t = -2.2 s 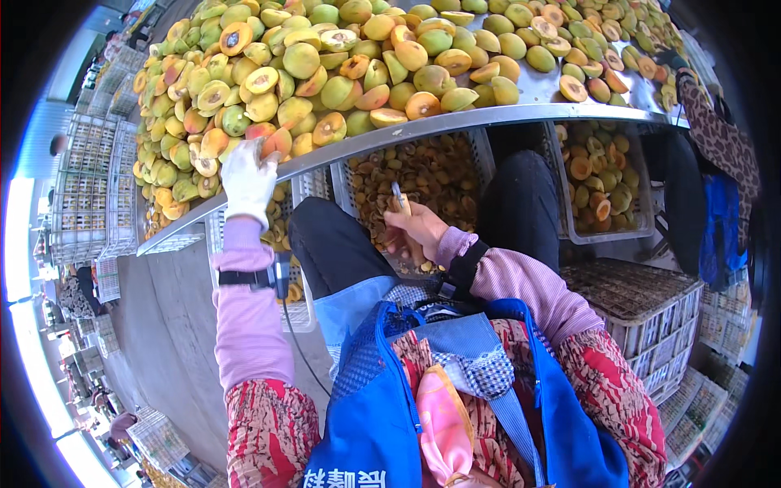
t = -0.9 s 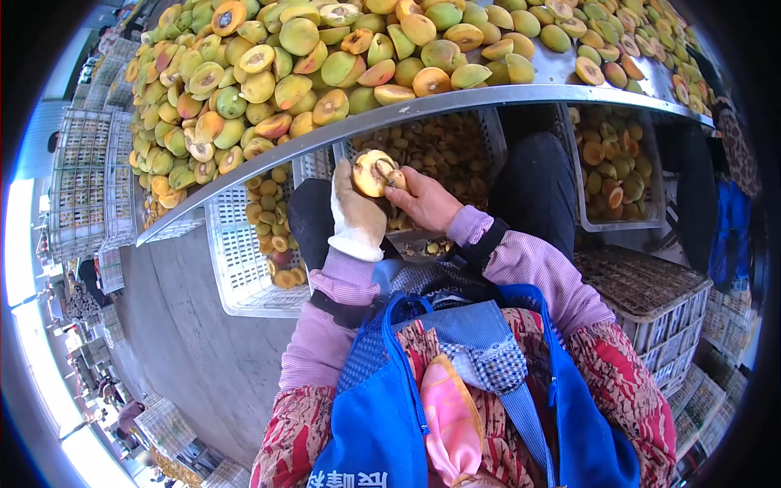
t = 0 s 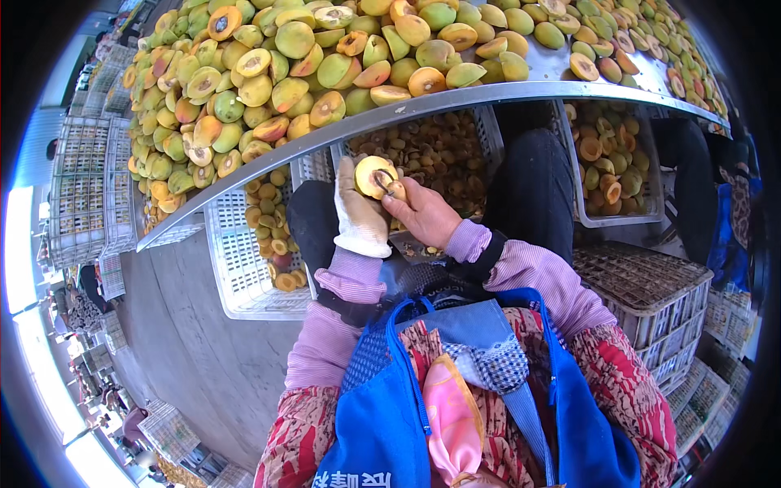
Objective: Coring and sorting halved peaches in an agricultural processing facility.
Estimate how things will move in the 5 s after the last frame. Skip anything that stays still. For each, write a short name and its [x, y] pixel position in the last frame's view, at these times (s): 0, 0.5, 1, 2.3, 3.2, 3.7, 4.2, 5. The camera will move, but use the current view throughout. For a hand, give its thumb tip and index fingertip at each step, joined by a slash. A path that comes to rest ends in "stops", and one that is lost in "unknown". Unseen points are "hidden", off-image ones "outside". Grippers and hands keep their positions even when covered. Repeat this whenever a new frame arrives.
wooden-handled coring knife: [394, 189] [391, 189] [388, 189] [393, 205] [396, 195] [393, 183] [410, 145] [397, 179]
yellow peach half: [375, 177] [378, 176] [373, 175] [383, 191] [384, 182] [381, 177] [388, 182] hidden
left hand: [345, 161]/[368, 157] [349, 158]/[368, 156] [344, 157]/[361, 156] [369, 169]/[378, 167] [367, 159]/[373, 159] [374, 171]/[367, 165] [394, 179]/[368, 160] [289, 122]/[267, 114]
right hand: [388, 197]/[400, 193] [382, 203]/[401, 195] [381, 202]/[400, 195] [383, 227]/[395, 219] [407, 206]/[409, 194] [414, 187]/[416, 180] [419, 163]/[421, 161] [391, 195]/[402, 187]

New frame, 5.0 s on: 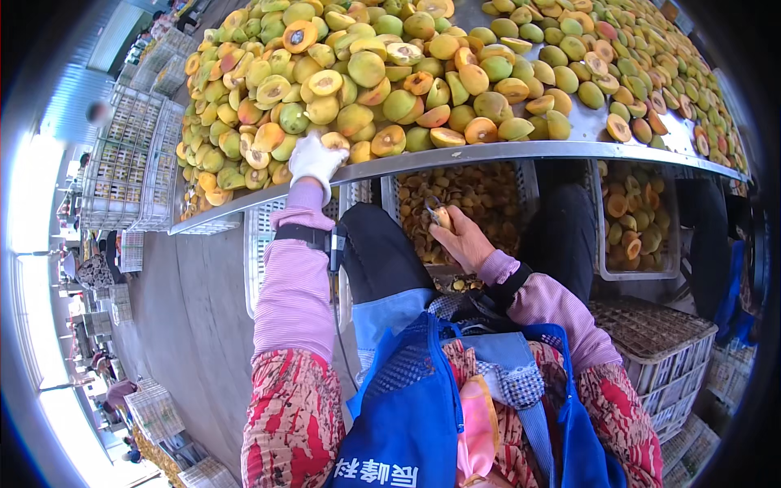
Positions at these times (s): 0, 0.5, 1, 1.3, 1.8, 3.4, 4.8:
wooden-handled coring knife: [441, 216] [424, 223] [423, 221] [423, 222] [423, 220] [429, 238] [437, 251]
red-blushed peach half: [333, 143] [382, 201] [405, 212] [406, 214] [410, 214] [424, 222] [431, 234]
left hand: [346, 146]/[326, 133] [378, 191]/[378, 173] [365, 191]/[405, 189] [370, 185]/[407, 188] [376, 190]/[406, 192] [414, 192]/[427, 206] [415, 204]/[431, 214]
right hand: [433, 230]/[443, 224] [417, 239]/[426, 228] [417, 239]/[433, 222] [421, 240]/[433, 224] [426, 240]/[434, 220] [429, 262]/[421, 248] [434, 280]/[438, 270]

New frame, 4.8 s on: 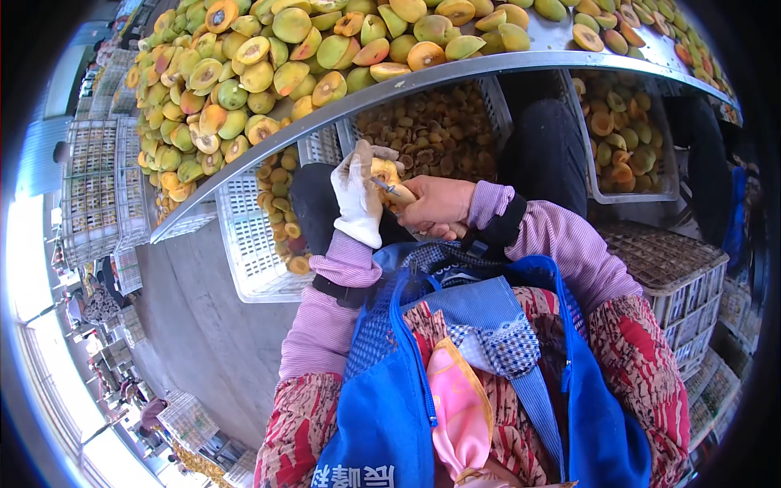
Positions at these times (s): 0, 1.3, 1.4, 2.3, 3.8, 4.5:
wooden-handled coring knife: [399, 194] [444, 119] [430, 125] [398, 147] [392, 170] [387, 167]
yellow-orange peach half: [262, 131] [262, 131] [262, 131] [365, 154] stops
left hand: [363, 147]/[386, 155] [239, 159]/[238, 151] [246, 142]/[227, 141] [323, 147]/[360, 130] [331, 142]/[364, 131] [317, 146]/[363, 139]
right hand: [402, 226]/[404, 214] [435, 139]/[446, 121] [428, 144]/[438, 125] [380, 164]/[390, 150] [393, 191]/[402, 171] [398, 189]/[400, 165]

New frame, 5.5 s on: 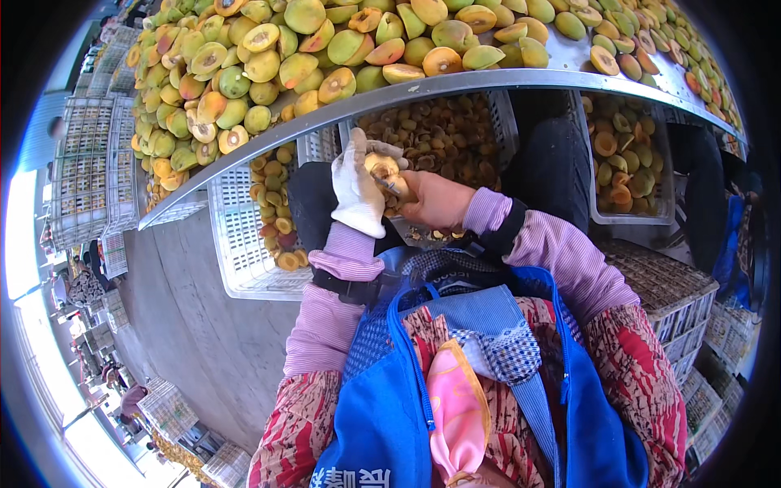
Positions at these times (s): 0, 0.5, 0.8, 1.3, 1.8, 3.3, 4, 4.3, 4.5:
wooden-handled coring knife: [397, 185] [417, 195] [416, 205] [416, 187] [430, 153] [413, 161] [390, 167] [398, 135] [394, 147]
yellow-orange peach half: [379, 168] [394, 181] [397, 186] [402, 167] hidden hidden hidden hidden hidden
orange-fleshed peach half: [337, 85] [337, 85] [337, 85] [337, 85] [337, 85] [368, 145] [369, 156] [378, 161] [385, 170]
left hand: [355, 130]/[382, 147] [415, 161]/[411, 168] [417, 169]/[414, 183] [379, 123]/[408, 146] [246, 150]/[223, 146] [374, 142]/[374, 126] [342, 132]/[365, 129] [353, 142]/[373, 134] [371, 146]/[382, 138]
right hand: [397, 208]/[393, 198] [414, 221]/[414, 217] [419, 234]/[417, 231] [423, 222]/[425, 214] [429, 176]/[436, 160] [404, 178]/[410, 170] [389, 191]/[397, 171] [399, 156]/[407, 133] [399, 166]/[403, 144]

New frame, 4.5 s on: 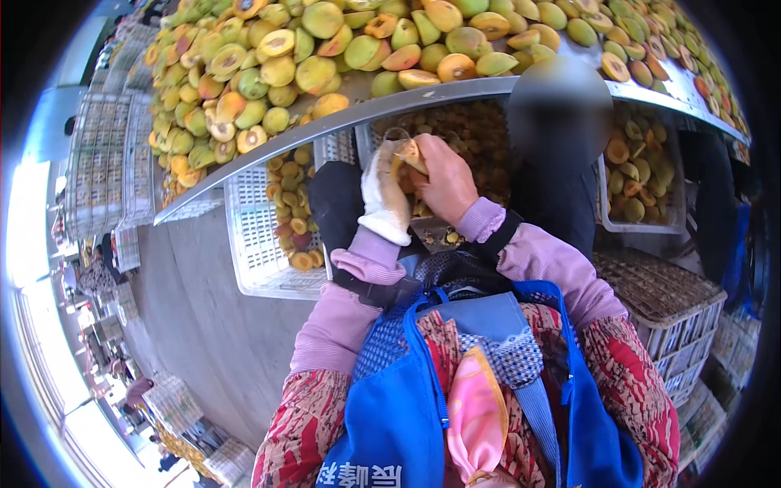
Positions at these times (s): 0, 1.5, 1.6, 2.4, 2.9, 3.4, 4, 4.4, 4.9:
wooden-handled coring knife: [409, 152] [407, 181] [408, 181] [402, 168] [404, 183] [404, 189] [405, 194] [405, 193] [415, 206]
orange-fleshed peach half: [400, 174] [389, 167] [389, 167] [385, 159] [382, 166] [389, 172] [393, 180] [395, 179] [405, 189]
left hand: [386, 150]/[397, 144] [364, 149]/[383, 145] [363, 146]/[385, 145] [353, 146]/[379, 136] [355, 145]/[383, 141] [372, 143]/[393, 145] [384, 154]/[398, 155] [386, 153]/[398, 153] [402, 170]/[412, 170]
right hand: [413, 171]/[417, 150] [409, 204]/[405, 181] [410, 203]/[407, 182] [413, 192]/[419, 174] [404, 204]/[404, 184] [408, 210]/[407, 197] [413, 217]/[413, 206] [414, 207]/[413, 191] [423, 239]/[422, 232]

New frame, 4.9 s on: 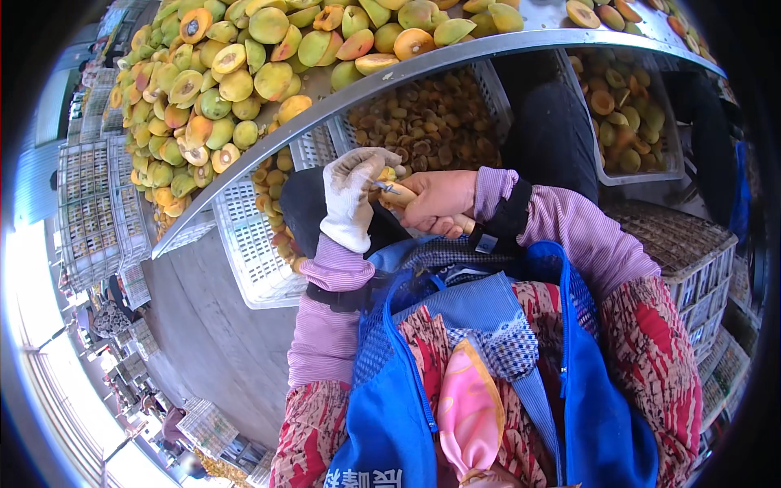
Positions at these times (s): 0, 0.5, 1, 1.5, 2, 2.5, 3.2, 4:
wooden-handled coring knife: [397, 194] [414, 207] [412, 206] [420, 146] [420, 178] [409, 138] [401, 135] [387, 162]
orange-fleshed peach half: [383, 179] [386, 190] [385, 189] [330, 174] hidden hidden hidden hidden
large yellow peach half: [273, 81] [273, 81] [273, 81] [273, 81] [273, 81] [273, 81] [274, 83] [349, 143]
left hand: [376, 160]/[387, 158] [403, 177]/[403, 167] [408, 186]/[412, 175] [310, 152]/[334, 143] [307, 111]/[282, 120] [288, 100]/[283, 101] [272, 78]/[265, 84] [315, 137]/[349, 124]
right hand: [411, 227]/[409, 220] [417, 233]/[422, 224] [424, 236]/[426, 227] [420, 169]/[426, 168] [423, 196]/[424, 186] [398, 153]/[402, 147] [392, 147]/[399, 147] [381, 177]/[391, 167]

